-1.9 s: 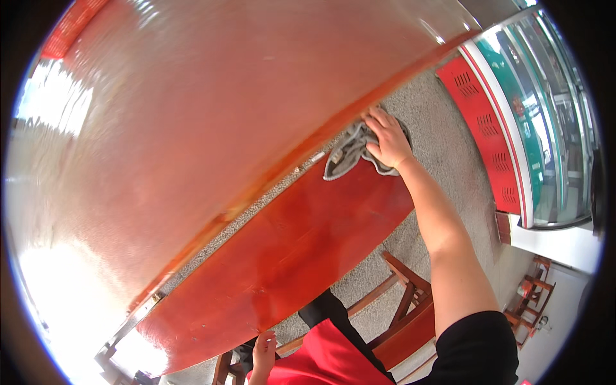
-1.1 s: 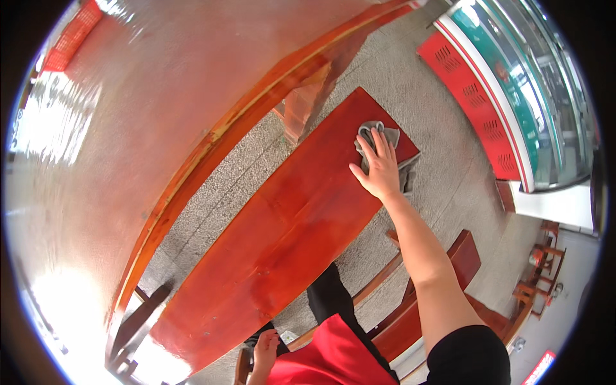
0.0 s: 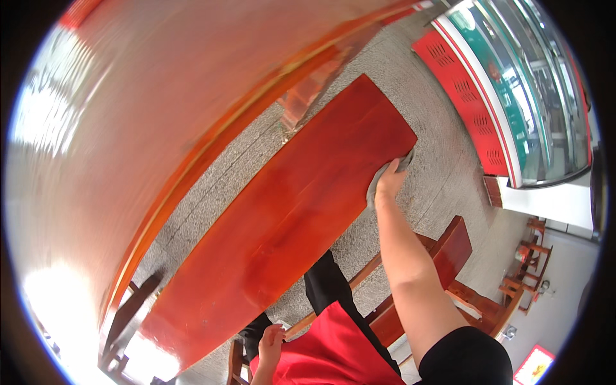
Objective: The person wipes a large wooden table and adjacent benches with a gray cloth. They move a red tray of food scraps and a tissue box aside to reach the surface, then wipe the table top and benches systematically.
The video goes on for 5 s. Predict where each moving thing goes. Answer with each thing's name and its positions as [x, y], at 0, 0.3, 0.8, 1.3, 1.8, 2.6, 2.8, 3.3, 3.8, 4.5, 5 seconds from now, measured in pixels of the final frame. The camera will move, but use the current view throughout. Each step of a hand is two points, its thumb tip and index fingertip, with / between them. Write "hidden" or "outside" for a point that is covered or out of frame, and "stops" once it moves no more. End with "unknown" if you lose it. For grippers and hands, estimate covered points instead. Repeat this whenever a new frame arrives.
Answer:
gray cloth: [387, 175] [303, 267] [218, 365] [188, 366] [241, 236] [424, 192] [428, 219] [394, 103] [307, 103] [329, 78] [361, 52]
long red wooden bench: [279, 217] [279, 217] [279, 217] [279, 217] [279, 217] [279, 217] [279, 217] [297, 210] [324, 247] [331, 243] [323, 252]
left hand: [279, 333]/[280, 326] [259, 357]/[260, 350] [221, 382]/[225, 375] [194, 376]/[187, 363] [241, 376]/[234, 364] [258, 348]/[257, 338] [236, 282]/[230, 272] [241, 231]/[219, 230] [280, 275]/[258, 272] [291, 277]/[267, 276] [290, 269]/[266, 267]
right hand: [396, 159]/[403, 165] [303, 253]/[325, 252] [208, 355]/[219, 352] [198, 380]/[184, 355] [246, 253]/[246, 240] [414, 201]/[415, 196] [437, 209]/[434, 206] [412, 101]/[406, 89] [313, 101]/[321, 97] [346, 70]/[334, 69] [325, 59]/[342, 43]

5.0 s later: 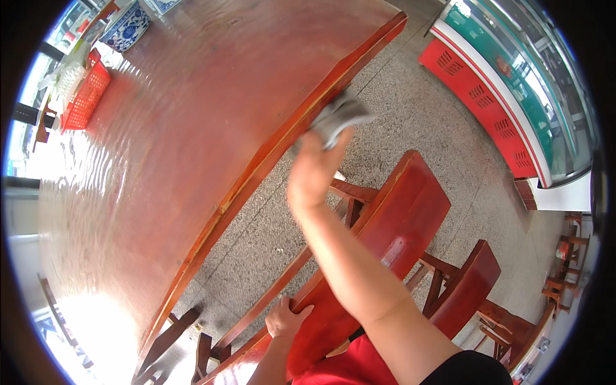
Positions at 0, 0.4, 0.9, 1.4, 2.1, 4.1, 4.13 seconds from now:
gray cloth: [337, 117] [333, 145] [276, 188] [179, 369] [145, 352] [181, 341] [180, 342]
long red wooden bench: [337, 294] [320, 280] [264, 299] [188, 381] [206, 373] [185, 375] [186, 376]
left hand: [312, 307]/[290, 305] [290, 294]/[271, 291] [267, 261]/[254, 261] [214, 379]/[214, 384] [230, 379]/[235, 374] [210, 369]/[215, 364] [210, 370]/[216, 365]
right hand: [303, 136]/[318, 112] [360, 138]/[351, 128] [239, 204]/[249, 175] [175, 368]/[169, 358] [159, 358]/[158, 356] [175, 337]/[174, 337] [174, 338]/[173, 338]

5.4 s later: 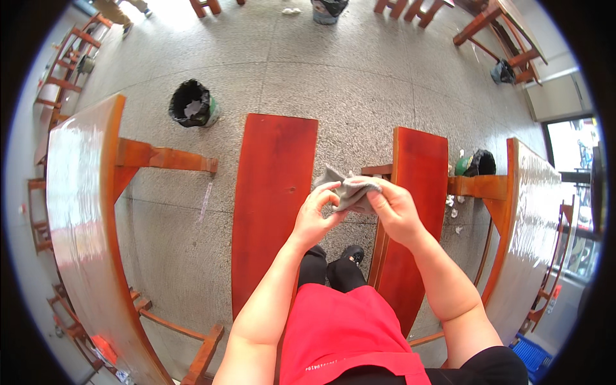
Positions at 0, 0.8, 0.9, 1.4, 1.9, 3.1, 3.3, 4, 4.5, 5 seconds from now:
gray cloth: [346, 192] [220, 186] [215, 218] [255, 242] [254, 231] [295, 126] [278, 184] [251, 375] [279, 366] [295, 263]
left hand: [344, 215]/[337, 202] [188, 271]/[186, 271] [199, 287]/[198, 286] [256, 298]/[254, 297] [258, 321]/[256, 317] [275, 320]/[275, 316] [287, 329]/[287, 325] [294, 368]/[292, 363] [303, 363]/[303, 357] [271, 339]/[268, 331]
right hand: [369, 191]/[353, 183] [273, 90]/[259, 100] [280, 136]/[264, 143] [296, 219]/[296, 217] [284, 234]/[276, 220] [285, 125]/[290, 108] [272, 191]/[269, 172] [258, 380]/[245, 378] [295, 373]/[293, 375] [310, 278]/[295, 275]

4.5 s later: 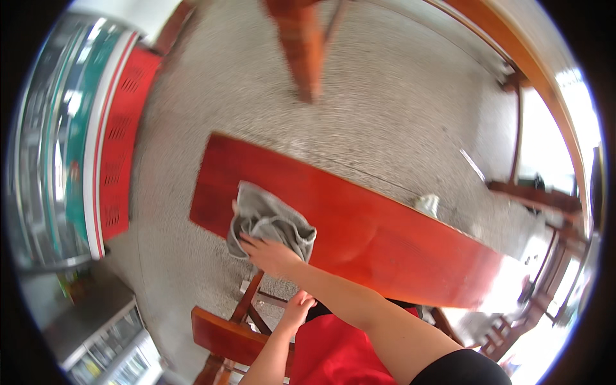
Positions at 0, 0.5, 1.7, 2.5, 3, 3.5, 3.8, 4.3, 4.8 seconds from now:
gray cloth: [270, 226] [454, 290] [463, 294] [466, 270] [401, 226] [375, 237] [423, 253] [494, 273] [541, 284]
long red wooden bench: [356, 236] [356, 236] [397, 240] [450, 178] stops
white plastic tissue pack: [427, 205] [427, 205] [427, 205] [427, 205] [424, 217] [468, 275] [527, 277] [558, 216] hidden
left hand: [314, 295]/[317, 289] [407, 274]/[408, 263] [420, 177]/[394, 172] [461, 200]/[454, 199] [402, 228]/[398, 214] [382, 236]/[368, 227] [497, 235]/[487, 224] [542, 261]/[537, 251] [540, 289]/[542, 277]
right hand: [261, 262]/[251, 254] [441, 305]/[448, 291] [471, 293]/[458, 286] [465, 271]/[455, 275] [421, 222]/[421, 216] [457, 289]/[460, 284] [516, 284]/[519, 283] [553, 226]/[550, 222] [536, 264]/[533, 258]

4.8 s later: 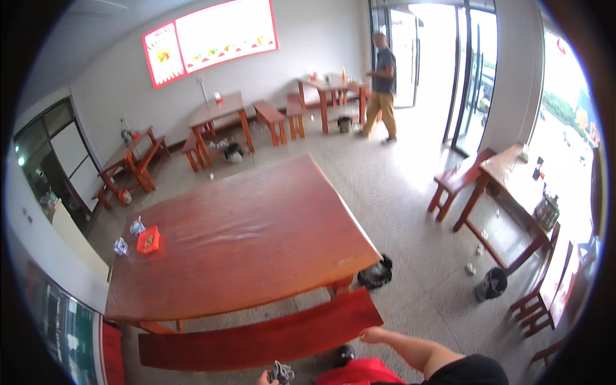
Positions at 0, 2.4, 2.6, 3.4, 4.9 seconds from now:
gray cloth: [281, 372] [310, 383] [308, 384] outside [298, 366]
right hand: [361, 339]/[360, 336] [315, 372]/[310, 371] [311, 371]/[308, 370] [285, 384]/[281, 380] [300, 364]/[298, 358]

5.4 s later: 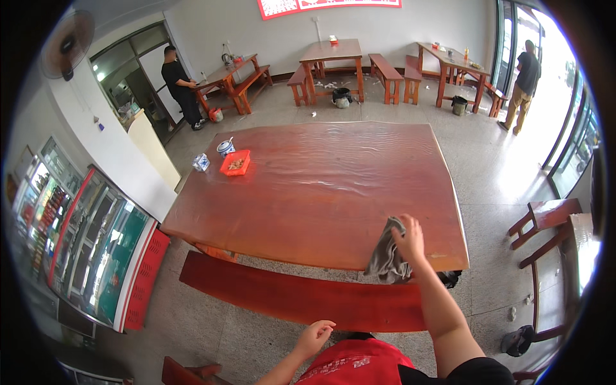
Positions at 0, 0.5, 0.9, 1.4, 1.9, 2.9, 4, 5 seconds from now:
gray cloth: [389, 254] [397, 252] [444, 239] [343, 217] [450, 240] [442, 264] outside [501, 345]
left hand: [330, 329]/[332, 324] [313, 250]/[308, 242] [310, 252]/[306, 241] [308, 254]/[303, 242] [310, 252]/[306, 239] [314, 244]/[309, 233] [455, 336]/[455, 336] [458, 303]/[452, 305]
right hand: [392, 231]/[400, 218] [380, 249]/[387, 232] [432, 221]/[447, 210] [334, 213]/[327, 201] [442, 232]/[455, 219] [431, 289]/[434, 268] outside [504, 341]/[506, 336]

